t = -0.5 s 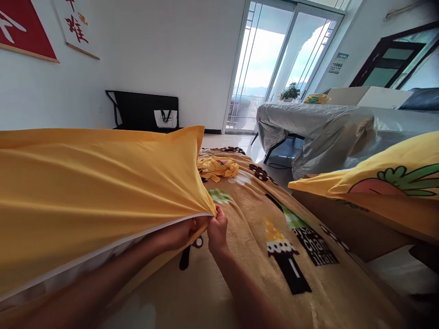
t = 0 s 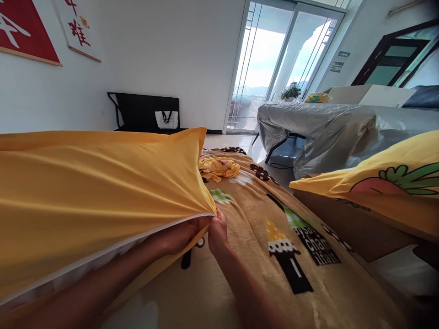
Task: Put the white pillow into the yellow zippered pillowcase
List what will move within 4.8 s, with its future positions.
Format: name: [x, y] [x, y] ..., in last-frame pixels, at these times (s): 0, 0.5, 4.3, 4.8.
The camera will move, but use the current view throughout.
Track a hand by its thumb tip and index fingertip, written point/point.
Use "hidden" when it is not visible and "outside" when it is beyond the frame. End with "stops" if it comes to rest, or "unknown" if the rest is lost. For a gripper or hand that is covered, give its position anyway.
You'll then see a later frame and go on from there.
white pillow: [75, 273] [73, 275] hidden [84, 262]

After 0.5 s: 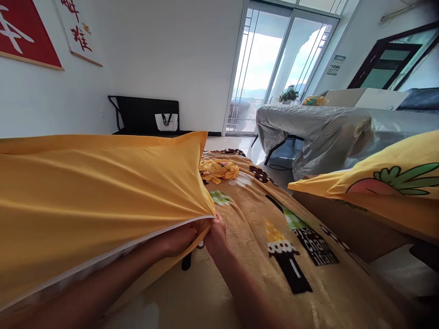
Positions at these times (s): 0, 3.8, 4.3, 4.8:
white pillow: [75, 276] hidden [87, 264] [85, 264]

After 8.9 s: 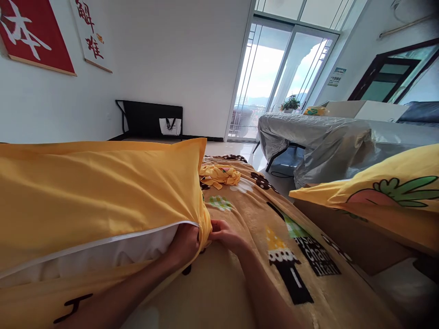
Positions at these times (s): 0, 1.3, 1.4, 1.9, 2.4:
yellow zippered pillowcase: [102, 208] [106, 207] [105, 207] [108, 209] [122, 222]
white pillow: [99, 257] [102, 248] [101, 245] [98, 230] [66, 204]
left hand: [207, 238]/[211, 236] [204, 232]/[209, 231] [202, 228]/[208, 224] [200, 227]/[199, 229] [169, 182]/[171, 192]

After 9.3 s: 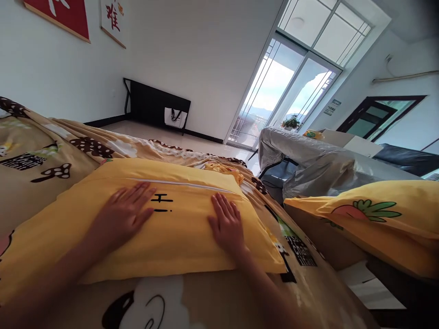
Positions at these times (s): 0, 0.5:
left hand: [151, 209]/[155, 188] [78, 225]/[80, 196]
right hand: [212, 215]/[213, 196] [251, 231]/[251, 216]

